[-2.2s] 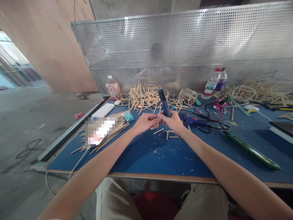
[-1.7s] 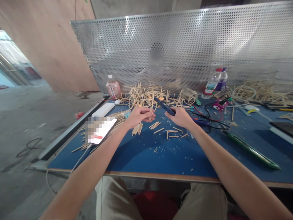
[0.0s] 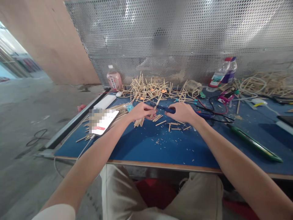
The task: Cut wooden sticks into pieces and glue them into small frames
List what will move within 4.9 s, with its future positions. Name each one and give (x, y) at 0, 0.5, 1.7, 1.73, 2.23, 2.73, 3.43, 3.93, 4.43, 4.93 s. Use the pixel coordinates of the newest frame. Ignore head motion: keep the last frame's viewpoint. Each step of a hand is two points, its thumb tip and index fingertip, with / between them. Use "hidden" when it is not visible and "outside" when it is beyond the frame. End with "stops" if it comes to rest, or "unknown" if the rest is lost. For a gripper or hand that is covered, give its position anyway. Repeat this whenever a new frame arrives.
blue hand cutter: (166, 109) (166, 108) (173, 95) (173, 95) (175, 92) (174, 94) (167, 100) (176, 91) (170, 97) (168, 99)
left hand: (157, 112)/(158, 113) (157, 111)/(158, 113) (159, 116)/(157, 115) (160, 116)/(157, 115) (154, 104)/(154, 103) (158, 99)/(158, 98) (163, 105)/(162, 107) (169, 122)/(166, 119) (173, 132)/(171, 124) (172, 131)/(171, 123)
right hand: (166, 113)/(169, 113) (163, 111)/(172, 115) (170, 100)/(176, 107) (170, 100)/(176, 107) (171, 98)/(177, 107) (171, 100)/(176, 107) (168, 107)/(170, 109) (172, 100)/(173, 105) (171, 103)/(171, 105) (169, 105)/(170, 107)

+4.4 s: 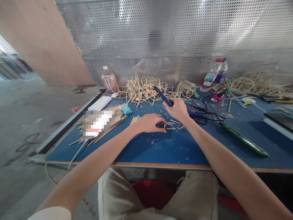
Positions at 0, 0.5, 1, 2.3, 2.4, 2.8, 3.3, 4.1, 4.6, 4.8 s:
blue hand cutter: (164, 98) (163, 100) (165, 99) (166, 99) (165, 100) (164, 106) stops
medium wooden stick: hidden hidden (159, 109) hidden hidden (152, 101) stops
short wooden stick piece: (165, 126) (165, 126) (157, 108) (150, 105) stops
left hand: (167, 132)/(166, 124) (167, 131)/(165, 123) (159, 114)/(157, 105) (153, 105)/(153, 104) (153, 106)/(153, 105) (153, 107)/(153, 106) (153, 109)/(154, 108) stops
right hand: (165, 104)/(166, 106) (164, 106)/(165, 108) (159, 106)/(162, 110) (165, 104)/(167, 104) (165, 106)/(167, 105) (163, 109)/(166, 109) (162, 111)/(165, 111) (162, 112)/(165, 113) (161, 110)/(167, 112) (160, 110)/(168, 114)

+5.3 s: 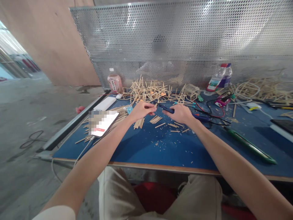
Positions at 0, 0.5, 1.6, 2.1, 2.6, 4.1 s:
blue hand cutter: (167, 109) (165, 107) (172, 98) (171, 99) (169, 101) (175, 95)
short wooden stick piece: (155, 107) (154, 106) (173, 124) stops
left hand: (157, 109)/(157, 110) (157, 107)/(157, 109) (175, 127)/(173, 123) (143, 110)/(142, 110) (130, 118)/(127, 112) (161, 115)/(159, 115)
right hand: (162, 111)/(171, 116) (162, 110)/(172, 116) (168, 103)/(177, 111) (167, 104)/(176, 112) (165, 106)/(174, 113) (168, 103)/(170, 109)

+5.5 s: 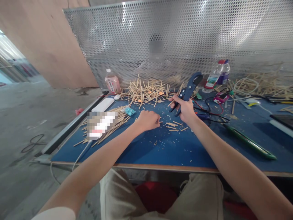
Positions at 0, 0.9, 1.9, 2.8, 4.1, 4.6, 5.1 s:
blue hand cutter: (187, 92) (169, 96) (175, 94) (176, 93) (166, 98) (164, 103) (164, 106)
long wooden stick: hidden (171, 85) (172, 88) (167, 91) (146, 81) (160, 87) (157, 90)
short wooden stick piece: hidden hidden (161, 109) (164, 108) (150, 101) (153, 104) (153, 107)
left hand: (157, 122)/(156, 122) (171, 127)/(169, 127) (163, 108)/(164, 107) (165, 110)/(165, 109) (153, 101)/(154, 101) (155, 106)/(157, 107) (155, 107)/(158, 108)
right hand: (172, 96)/(175, 97) (169, 104)/(169, 98) (164, 100)/(168, 102) (165, 101)/(166, 101) (168, 104)/(170, 104) (165, 109)/(169, 108) (165, 110)/(168, 110)

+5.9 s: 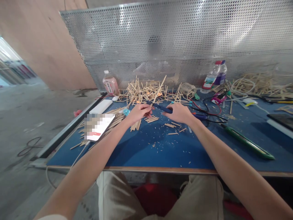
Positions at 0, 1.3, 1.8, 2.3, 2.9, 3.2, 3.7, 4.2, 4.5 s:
blue hand cutter: (162, 108) (156, 107) (156, 107) (155, 107) (159, 103) (168, 96) (160, 104) (162, 104) (165, 99)
long wooden stick: (158, 92) (158, 91) (157, 93) (156, 94) (157, 110) (163, 109) (159, 107) (159, 110) (161, 107)
left hand: (153, 109)/(155, 111) (147, 105)/(149, 108) (147, 104)/(150, 109) (148, 105)/(149, 110) (148, 104)/(150, 108) (149, 105)/(151, 106) (151, 107)/(151, 107) stops
right hand: (162, 113)/(167, 114) (155, 111)/(162, 116) (154, 112)/(163, 118) (154, 112)/(163, 118) (157, 108)/(164, 115) (165, 102)/(170, 110) (164, 112)/(168, 110) (166, 115)/(170, 110) (168, 111)/(171, 109)

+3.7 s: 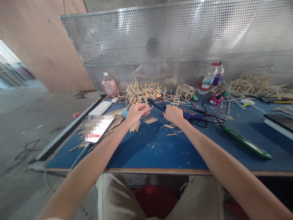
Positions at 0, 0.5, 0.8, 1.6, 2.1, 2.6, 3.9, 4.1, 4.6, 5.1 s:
blue hand cutter: (158, 106) (160, 105) (164, 100) (160, 98) (164, 96) (164, 97) (159, 111) stops
long wooden stick: (158, 108) (158, 111) (160, 108) (155, 107) (157, 106) (153, 104) (152, 103) (153, 103) (153, 103) hidden
short wooden stick piece: hidden hidden hidden hidden (155, 114) (151, 113) (148, 111) stops
left hand: (149, 108)/(150, 109) (149, 109)/(150, 110) (150, 109)/(151, 110) (155, 112)/(155, 112) (157, 117)/(158, 117) (154, 114)/(154, 115) (151, 114)/(150, 115) (151, 113)/(151, 115) (151, 112)/(151, 114) (150, 111)/(151, 112)
right hand: (163, 114)/(167, 111) (165, 116)/(169, 111) (167, 112)/(170, 110) (155, 112)/(161, 111) (156, 110)/(164, 109) (162, 106)/(165, 111) (164, 119)/(163, 119) (164, 119)/(163, 119) (163, 118)/(163, 119) (155, 114)/(163, 116)

